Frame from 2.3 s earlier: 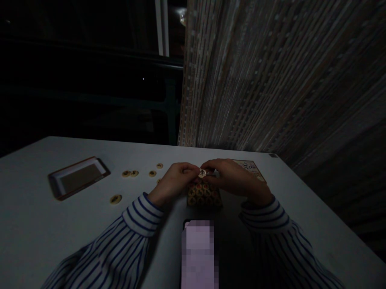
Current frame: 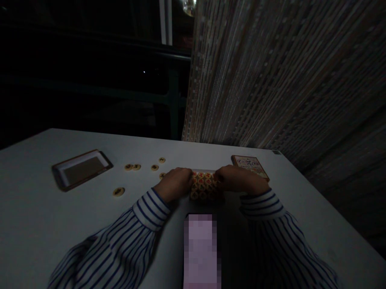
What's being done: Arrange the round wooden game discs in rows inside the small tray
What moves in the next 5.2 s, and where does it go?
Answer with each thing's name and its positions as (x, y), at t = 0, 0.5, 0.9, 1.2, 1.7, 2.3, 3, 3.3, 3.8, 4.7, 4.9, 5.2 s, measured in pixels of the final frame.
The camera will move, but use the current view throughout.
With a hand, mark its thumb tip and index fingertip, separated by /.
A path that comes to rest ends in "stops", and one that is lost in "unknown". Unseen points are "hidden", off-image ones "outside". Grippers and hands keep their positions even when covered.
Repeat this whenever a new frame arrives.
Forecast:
left hand: (194, 179)/(192, 180) (194, 179)/(191, 180) (194, 179)/(190, 182) (194, 179)/(190, 182) (194, 180)/(190, 182) (194, 180)/(191, 182) (195, 179)/(190, 183) (194, 180)/(190, 182) (194, 180)/(190, 182) (184, 158)/(185, 158) (183, 154)/(183, 155) (180, 150)/(179, 151)
right hand: (222, 185)/(219, 183) (222, 186)/(218, 184) (223, 185)/(219, 185) (221, 180)/(221, 183) (221, 181)/(221, 184) (222, 182)/(221, 185) (222, 183)/(222, 186) (222, 184)/(221, 185) (222, 183)/(221, 185) (223, 158)/(223, 160) (225, 154)/(224, 156) (227, 150)/(225, 153)

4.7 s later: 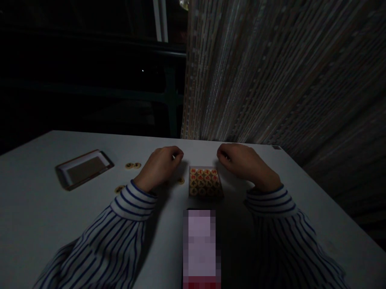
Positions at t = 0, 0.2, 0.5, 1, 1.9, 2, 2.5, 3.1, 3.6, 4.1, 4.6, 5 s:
round wooden game disc: (162, 173) (162, 173) (162, 173) (162, 173) (162, 173) (162, 173) (162, 173) (164, 170) (167, 169) (171, 172) (180, 178) (184, 180)
left hand: (182, 155)/(183, 156) (181, 152)/(182, 153) (177, 147)/(177, 149) (167, 144)/(165, 144) (159, 172)/(159, 166) (162, 175)/(161, 167) (164, 175)/(164, 169) (165, 172)/(166, 166) (169, 173)/(167, 166) (174, 176)/(172, 168) (181, 182)/(179, 173) (184, 185)/(183, 175)
right hand: (220, 154)/(221, 156) (222, 150)/(222, 153) (224, 146)/(222, 149) (225, 144)/(223, 146) (197, 168)/(195, 167) (195, 172)/(193, 170) (195, 173)/(193, 171) (196, 173)/(193, 171) (196, 173)/(194, 171) (196, 172)/(194, 171) (195, 171)/(196, 173) (193, 175)/(193, 176)

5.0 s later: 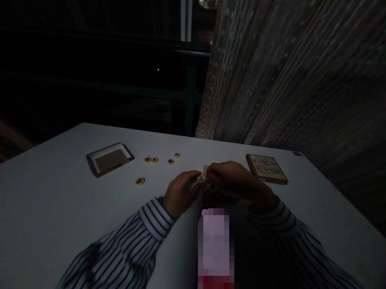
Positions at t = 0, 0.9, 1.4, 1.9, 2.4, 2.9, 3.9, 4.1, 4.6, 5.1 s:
round wooden game disc: (201, 178) (202, 179) (204, 178) (203, 178) (202, 177) (202, 178) (202, 177) (203, 177) (210, 174) (221, 168)
left hand: (200, 183)/(200, 174) (201, 185)/(201, 175) (203, 181)/(200, 176) (202, 178)/(197, 174) (204, 180)/(201, 173) (203, 179)/(201, 177) (201, 177)/(201, 175) (201, 177)/(201, 176) (203, 183)/(203, 178) (206, 194)/(210, 182)
right hand: (210, 174)/(209, 175) (207, 179)/(207, 178) (209, 179)/(207, 179) (210, 176)/(205, 175) (209, 175)/(204, 176) (209, 178)/(202, 179) (204, 182)/(201, 176) (204, 184)/(201, 178) (213, 180)/(208, 173) (222, 173)/(217, 165)

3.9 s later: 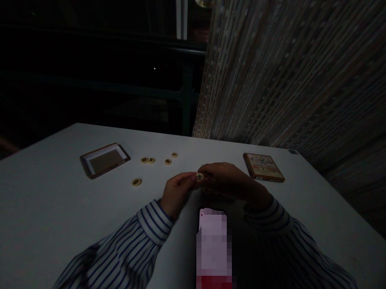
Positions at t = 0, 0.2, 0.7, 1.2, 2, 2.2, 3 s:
round wooden game disc: (200, 177) (200, 177) (207, 174) (218, 168) (227, 171) stops
left hand: (198, 177)/(198, 175) (198, 177)/(198, 175) (200, 182)/(201, 178) (204, 193)/(207, 182) stops
right hand: (201, 182)/(198, 176) (202, 184)/(199, 178) (210, 180)/(206, 173) (220, 173)/(215, 164) (229, 175)/(227, 172) (230, 176)/(228, 174) (231, 177)/(228, 177)

